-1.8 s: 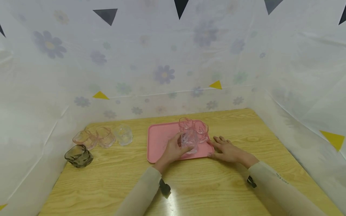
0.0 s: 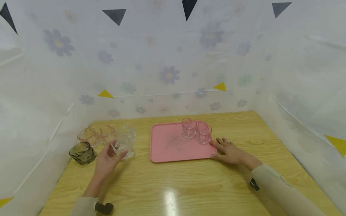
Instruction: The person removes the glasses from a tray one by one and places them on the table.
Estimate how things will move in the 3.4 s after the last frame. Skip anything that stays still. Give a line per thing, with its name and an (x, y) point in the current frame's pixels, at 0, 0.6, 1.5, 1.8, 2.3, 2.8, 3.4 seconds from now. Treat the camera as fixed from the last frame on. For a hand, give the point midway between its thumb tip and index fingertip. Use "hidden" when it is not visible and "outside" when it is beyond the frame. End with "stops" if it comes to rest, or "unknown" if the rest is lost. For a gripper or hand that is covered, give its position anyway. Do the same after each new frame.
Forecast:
clear glass: (123, 148) (110, 149) (105, 149) (105, 149) (104, 149) (104, 149) (107, 151)
left hand: (123, 145) (110, 147) (105, 147) (104, 148) (103, 148) (101, 145) (110, 136)

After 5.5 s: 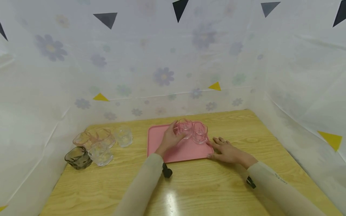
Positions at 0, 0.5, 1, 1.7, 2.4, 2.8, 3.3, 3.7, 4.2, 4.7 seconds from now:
pink tinted glass: (185, 128) (185, 129) (184, 130) (183, 130) (172, 131) (157, 135) (140, 142) (129, 147) (123, 149) (122, 149)
left hand: (184, 126) (186, 126) (186, 126) (184, 127) (175, 128) (160, 132) (142, 139) (132, 143) (124, 146) (123, 146)

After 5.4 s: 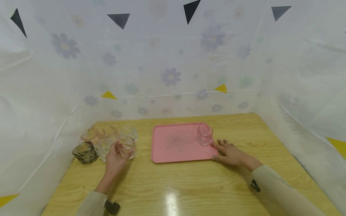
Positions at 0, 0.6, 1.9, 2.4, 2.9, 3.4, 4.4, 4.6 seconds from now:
pink tinted glass: (204, 135) (204, 135) (204, 135) (204, 135) (204, 134) (203, 134) (174, 138) (162, 142)
left hand: (127, 145) (126, 140) (195, 132) (204, 132) (208, 131) (206, 131) (178, 138) (166, 142)

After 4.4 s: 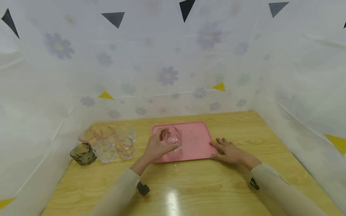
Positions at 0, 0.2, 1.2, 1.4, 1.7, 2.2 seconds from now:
pink tinted glass: (172, 138) (160, 142) (121, 165) (113, 166) (104, 168) (99, 169)
left hand: (176, 137) (164, 142) (125, 161) (116, 163) (106, 165) (101, 166)

